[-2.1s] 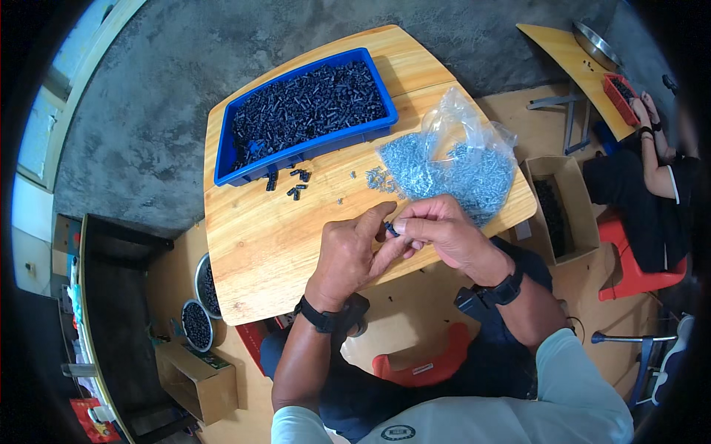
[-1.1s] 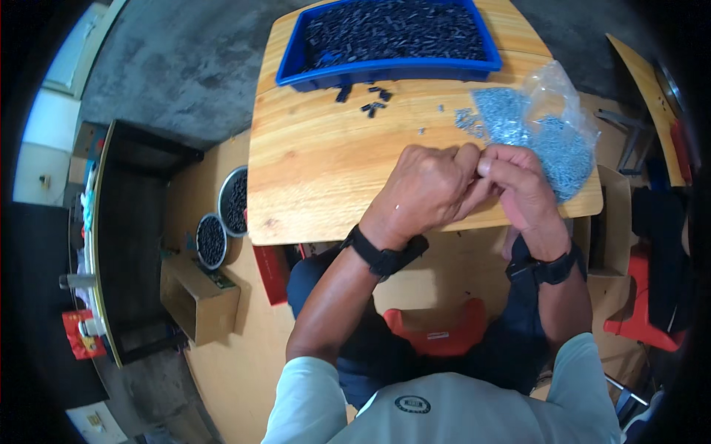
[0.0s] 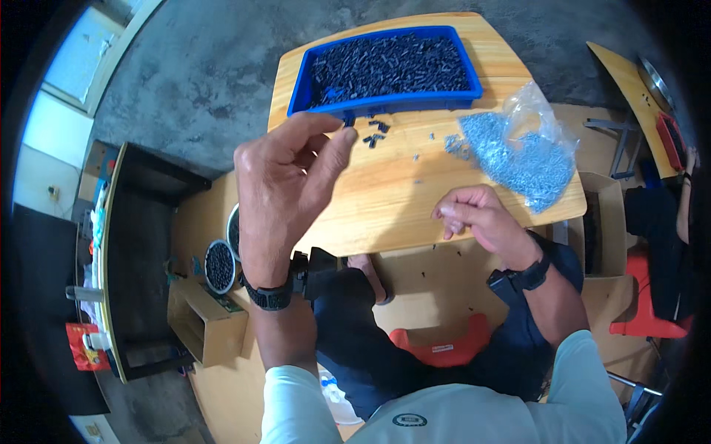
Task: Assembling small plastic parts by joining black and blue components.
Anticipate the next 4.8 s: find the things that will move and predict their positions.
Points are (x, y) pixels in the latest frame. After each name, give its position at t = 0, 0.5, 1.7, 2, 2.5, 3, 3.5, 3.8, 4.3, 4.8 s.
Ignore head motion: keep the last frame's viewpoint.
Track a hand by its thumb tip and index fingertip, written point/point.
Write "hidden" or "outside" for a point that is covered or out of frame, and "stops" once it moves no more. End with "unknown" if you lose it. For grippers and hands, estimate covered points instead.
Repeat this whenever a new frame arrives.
black plastic sleeve: hidden hidden hidden hidden (444, 181) (468, 177) (479, 196) (463, 203) (453, 218) (460, 215)
left hand: (342, 138)/(337, 136) (363, 138)/(361, 136) (373, 142)/(375, 132) (377, 143)/(377, 136) (434, 185)/(436, 175) (468, 183)/(469, 172) (474, 195)/(481, 188) (410, 168)/(411, 163) (341, 146)/(339, 144) (332, 142)/(327, 136)
right hand: (445, 206)/(434, 215) (451, 225)/(438, 234) (439, 218)/(424, 227) (439, 221)/(424, 229) (455, 182)/(444, 179) (477, 178)/(463, 176) (483, 195)/(474, 202) (470, 206)/(461, 210) (456, 224)/(449, 221) (464, 220)/(457, 218)

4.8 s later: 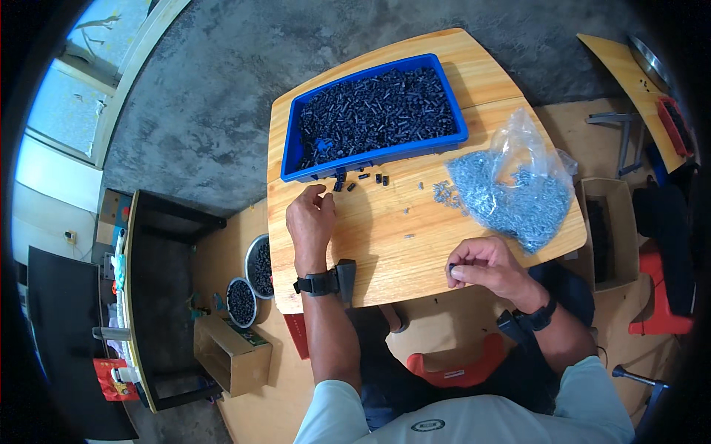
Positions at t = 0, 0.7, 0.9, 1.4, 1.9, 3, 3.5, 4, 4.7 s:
black plastic sleeve: (451, 268) (437, 278) (417, 286) (415, 295) (412, 289) (412, 295) (418, 291) (419, 290) (417, 278)
left hand: (329, 197)/(324, 190) (346, 192)/(344, 186) (374, 190)/(371, 185) (383, 193)/(380, 187) (347, 189)/(347, 174) (355, 182)/(356, 176) (355, 182)/(355, 176) (357, 184)/(357, 179) (374, 190)/(375, 186)
right hand: (454, 273)/(449, 271) (442, 286)/(439, 282) (421, 299)/(421, 296) (420, 301)/(420, 298) (413, 296)/(414, 295) (414, 300)/(415, 297) (419, 298)/(419, 295) (421, 296)/(419, 294) (422, 285)/(421, 282)

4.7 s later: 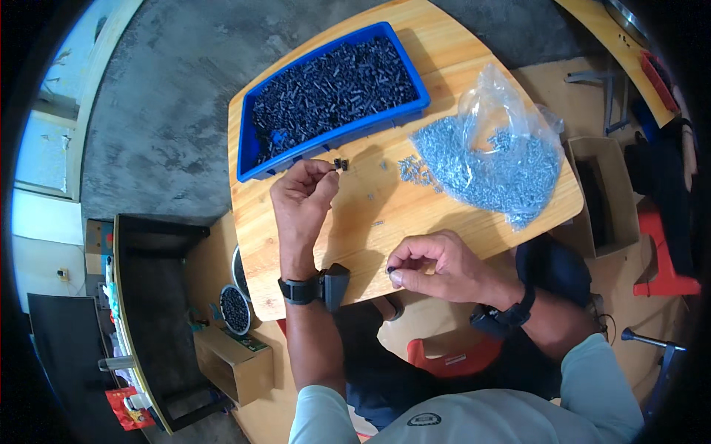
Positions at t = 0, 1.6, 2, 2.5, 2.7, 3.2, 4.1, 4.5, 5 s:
black plastic sleeve: (391, 270) (416, 232) (419, 227) (409, 282) (414, 282) (421, 274) (421, 268) stops
left hand: (333, 176)/(333, 171) (338, 219)/(338, 219) (337, 218)/(337, 218) (406, 209)/(406, 198) (422, 203)/(424, 190) (412, 198)/(409, 188) (392, 198)/(389, 193) (365, 184)/(366, 177) (392, 208)/(391, 198)
right hand: (397, 277)/(396, 273) (418, 242)/(418, 237) (419, 238)/(418, 235) (414, 288)/(414, 279) (418, 291)/(420, 281) (426, 282)/(426, 275) (426, 274)/(426, 266) stops

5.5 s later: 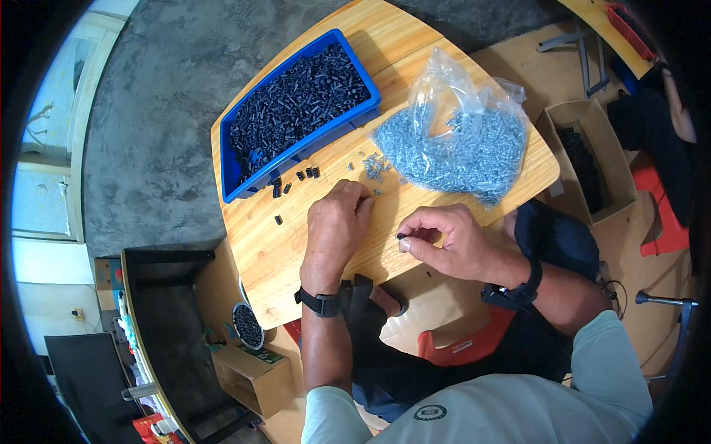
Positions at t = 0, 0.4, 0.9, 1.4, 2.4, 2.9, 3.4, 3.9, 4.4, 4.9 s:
black plastic sleeve: (401, 235) (406, 225) (404, 231) (409, 216) (413, 213) (410, 219) (421, 210) (413, 214) (405, 218) (397, 222)
small silvery-blue spring: hidden hidden hidden (386, 207) (410, 216) hidden hidden hidden hidden hidden
left hand: (366, 201)/(364, 195) (356, 201)/(354, 197) (369, 197)/(367, 191) (384, 214)/(379, 206) (406, 221)/(405, 214) (397, 228)/(400, 221) (418, 222)/(419, 201) (414, 232)/(413, 212) (408, 234)/(399, 221) (311, 230)/(308, 219)
right hand: (403, 245)/(404, 238) (405, 232)/(406, 228) (405, 237)/(406, 232) (410, 220)/(409, 220) (417, 222)/(414, 209) (414, 223)/(411, 213) (425, 208)/(415, 207) (421, 218)/(412, 217) (410, 225)/(402, 225) (401, 226)/(395, 226)

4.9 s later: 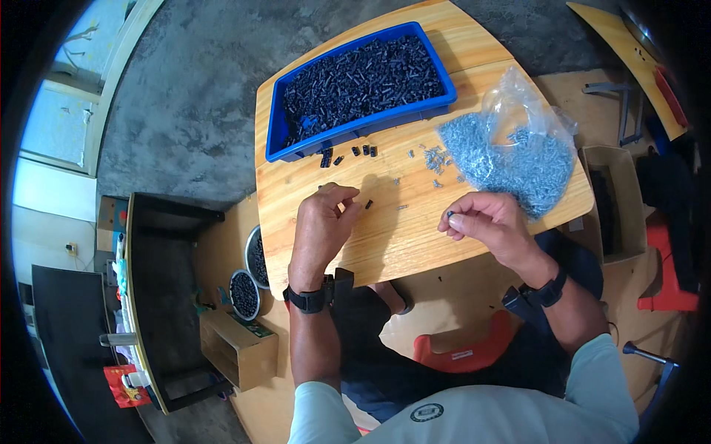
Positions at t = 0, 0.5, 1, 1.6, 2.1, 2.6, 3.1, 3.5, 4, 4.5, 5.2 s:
black plastic plunger: (369, 204) hidden hidden (440, 202) (446, 202) (444, 209) (444, 217) (440, 208) (446, 213) stops
left hand: (356, 206)/(355, 194) (370, 208)/(368, 202) (369, 200)/(370, 198) (428, 203)/(432, 195) (437, 208)/(442, 196) (440, 214)/(440, 206) (440, 228)/(444, 216) (434, 215)/(439, 205) (442, 220)/(443, 210) stops
right hand: (455, 219)/(446, 218) (453, 220)/(446, 220) (446, 224)/(439, 222) (455, 206)/(440, 202) (459, 205)/(444, 205) (451, 221)/(441, 217) (454, 231)/(445, 224) (457, 224)/(447, 219) (453, 227)/(447, 225) stops

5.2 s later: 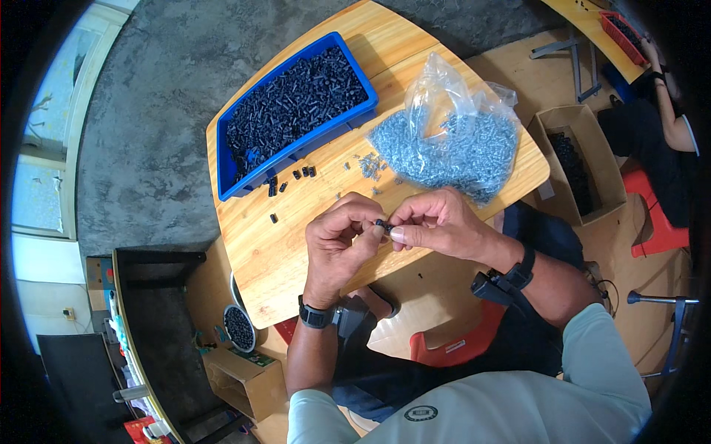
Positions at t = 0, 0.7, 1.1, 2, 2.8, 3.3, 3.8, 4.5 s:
black plastic plunger: (381, 223) (381, 219) (381, 220) (380, 226) (380, 229) (377, 235) (377, 239) (377, 228)
left hand: (379, 228)/(382, 219) (379, 225)/(382, 216) (381, 226)/(384, 216) (378, 230)/(381, 223) (378, 236)/(382, 229) (375, 240)/(380, 232) (376, 245)/(383, 237) (369, 236)/(375, 226)

